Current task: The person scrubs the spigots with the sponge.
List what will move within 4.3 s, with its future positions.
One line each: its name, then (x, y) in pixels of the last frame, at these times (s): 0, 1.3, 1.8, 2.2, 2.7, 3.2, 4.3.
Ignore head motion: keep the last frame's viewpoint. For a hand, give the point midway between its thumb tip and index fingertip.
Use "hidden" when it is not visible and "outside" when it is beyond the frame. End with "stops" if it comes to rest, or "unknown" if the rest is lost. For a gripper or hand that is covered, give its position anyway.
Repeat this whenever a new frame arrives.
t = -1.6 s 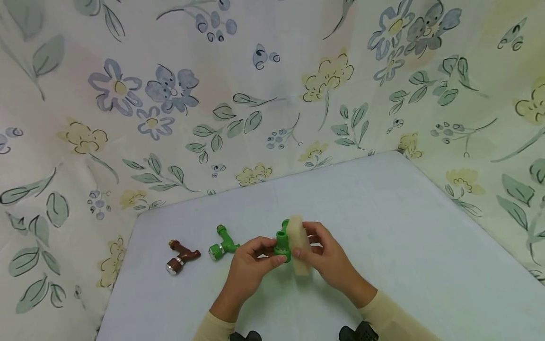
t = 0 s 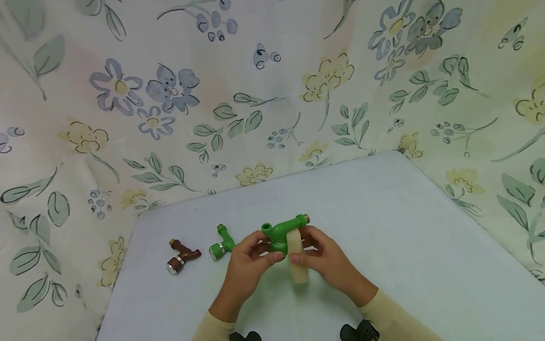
green plastic spigot: (281, 233) (279, 233) (274, 228) (273, 226) (281, 238) (268, 228) (271, 225)
left hand: (278, 248) (278, 248) (272, 241) (272, 239) (277, 246) (272, 240) (269, 236)

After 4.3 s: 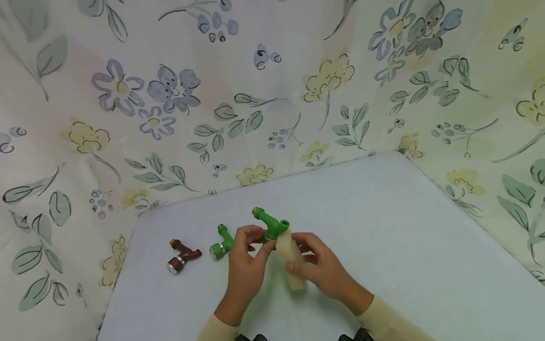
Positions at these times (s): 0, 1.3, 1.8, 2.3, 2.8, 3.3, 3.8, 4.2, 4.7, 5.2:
green plastic spigot: (272, 224) (262, 241) (259, 238) (260, 237) (263, 240) (262, 240) (259, 238) (263, 241) (260, 240) (262, 243)
beige sponge: (291, 260) (292, 247) stops
right hand: (288, 252) (289, 241) (290, 244) (290, 245) (293, 236) (292, 241) stops

